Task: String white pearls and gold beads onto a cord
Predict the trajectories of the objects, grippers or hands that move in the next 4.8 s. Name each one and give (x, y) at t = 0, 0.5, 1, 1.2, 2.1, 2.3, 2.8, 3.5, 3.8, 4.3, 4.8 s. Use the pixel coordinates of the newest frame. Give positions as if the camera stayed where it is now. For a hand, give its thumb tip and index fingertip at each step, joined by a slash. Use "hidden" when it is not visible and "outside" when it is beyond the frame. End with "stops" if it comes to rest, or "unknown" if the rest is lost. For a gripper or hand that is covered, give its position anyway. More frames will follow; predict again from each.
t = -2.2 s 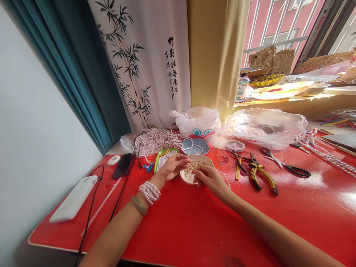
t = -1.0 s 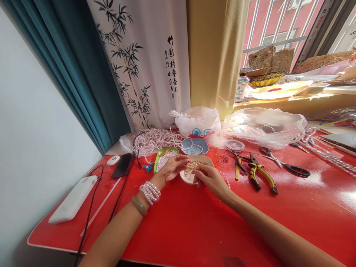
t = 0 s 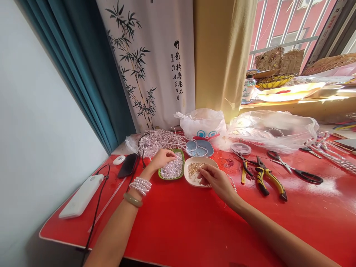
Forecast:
left hand: (177, 159)/(178, 159) (174, 170)/(176, 170) (175, 169)/(176, 170) (183, 161)/(183, 161) (193, 164)/(192, 161) (192, 164)/(192, 161) (192, 164)/(193, 161) (194, 167)/(195, 164) (190, 161)/(192, 159) (176, 163)/(178, 162) (182, 160)/(182, 160)

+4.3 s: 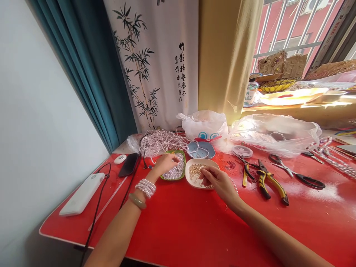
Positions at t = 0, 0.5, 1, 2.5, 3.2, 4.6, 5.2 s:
left hand: (177, 164)/(180, 163) (184, 161)/(184, 161) (193, 162)/(193, 159) (195, 169)/(195, 166) stops
right hand: (202, 169)/(202, 177) (201, 170)/(201, 179) (199, 173)/(200, 182) (200, 177)/(201, 184) (200, 176)/(200, 182) (200, 176)/(201, 184) (204, 170)/(200, 176)

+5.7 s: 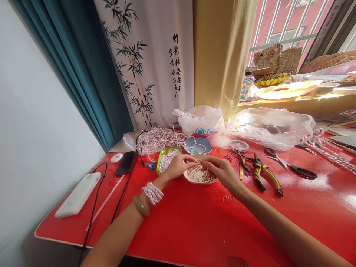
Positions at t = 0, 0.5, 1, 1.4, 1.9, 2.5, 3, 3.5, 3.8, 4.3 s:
pearl and gold bead strand: (229, 191) (237, 190) (237, 181) (231, 191) (229, 188) (233, 194) (232, 195) (230, 186) (233, 179) (233, 178)
left hand: (196, 164)/(197, 164) (207, 181)/(211, 178) (206, 173)/(206, 173) (197, 160)/(196, 157) (196, 161)/(197, 158) (193, 171)/(195, 171) (192, 171)/(193, 171) (192, 159)/(191, 158) (194, 161)/(194, 158) (194, 161)/(195, 159)
right hand: (203, 162)/(200, 167) (218, 149)/(214, 151) (225, 145)/(220, 146) (204, 161)/(203, 164) (200, 167)/(201, 172) (205, 162)/(206, 166) (204, 163)/(204, 167) (200, 168)/(202, 172) stops

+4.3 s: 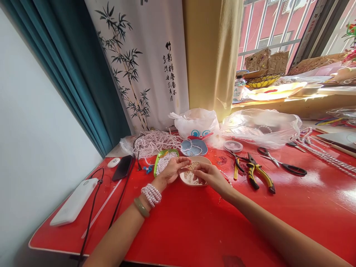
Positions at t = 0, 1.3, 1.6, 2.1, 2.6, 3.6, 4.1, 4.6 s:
left hand: (189, 163)/(190, 161) (178, 157)/(179, 157) (176, 169)/(178, 168) (176, 165)/(177, 166) (181, 160)/(182, 159) (188, 162)/(189, 161) (188, 161)/(188, 163) (188, 161)/(188, 163)

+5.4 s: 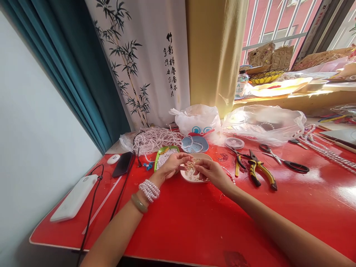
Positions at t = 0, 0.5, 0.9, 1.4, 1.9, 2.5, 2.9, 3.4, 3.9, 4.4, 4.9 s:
left hand: (191, 159)/(192, 159) (189, 176)/(187, 172) (186, 173)/(187, 174) (191, 161)/(191, 160) (191, 162)/(191, 159) (191, 162)/(190, 158) (191, 161)/(191, 159) (191, 162)/(191, 158) (191, 162)/(191, 159) (192, 161)/(191, 160) (191, 159)/(192, 158)
right hand: (195, 166)/(196, 170) (196, 164)/(196, 163) (196, 164)/(196, 163) (196, 165)/(196, 167) (195, 167)/(194, 171) (194, 167)/(194, 171) (195, 167)/(194, 171) (194, 167)/(194, 172) (195, 167)/(195, 171) (196, 166)/(192, 168) (195, 165)/(195, 172)

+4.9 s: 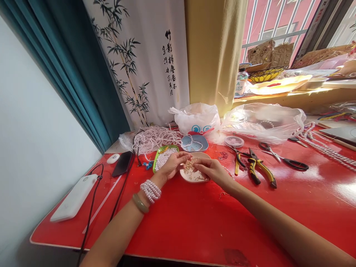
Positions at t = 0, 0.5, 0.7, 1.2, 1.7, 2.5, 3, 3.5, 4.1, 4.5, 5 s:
pearl and gold bead strand: (229, 175) (234, 178) (236, 179) (238, 182) (217, 191) (192, 161) (190, 160) (190, 160) (189, 159) (192, 148) (199, 149)
left hand: (191, 158)/(191, 157) (204, 174)/(204, 173) (206, 163)/(207, 160) (221, 163)/(221, 164) (218, 167)/(215, 170) (176, 138)/(177, 138) (172, 136)/(173, 135) (172, 135)/(173, 135) (171, 135)/(172, 134) (170, 138)/(170, 137) (172, 142)/(173, 141)
right hand: (195, 164)/(195, 170) (216, 144)/(212, 148) (218, 142)/(215, 147) (225, 138)/(222, 141) (225, 138)/(220, 140) (198, 162)/(194, 165) (199, 163)/(196, 166) (198, 163)/(201, 171) (196, 166)/(203, 173) (209, 155)/(207, 155) (225, 152)/(221, 153)

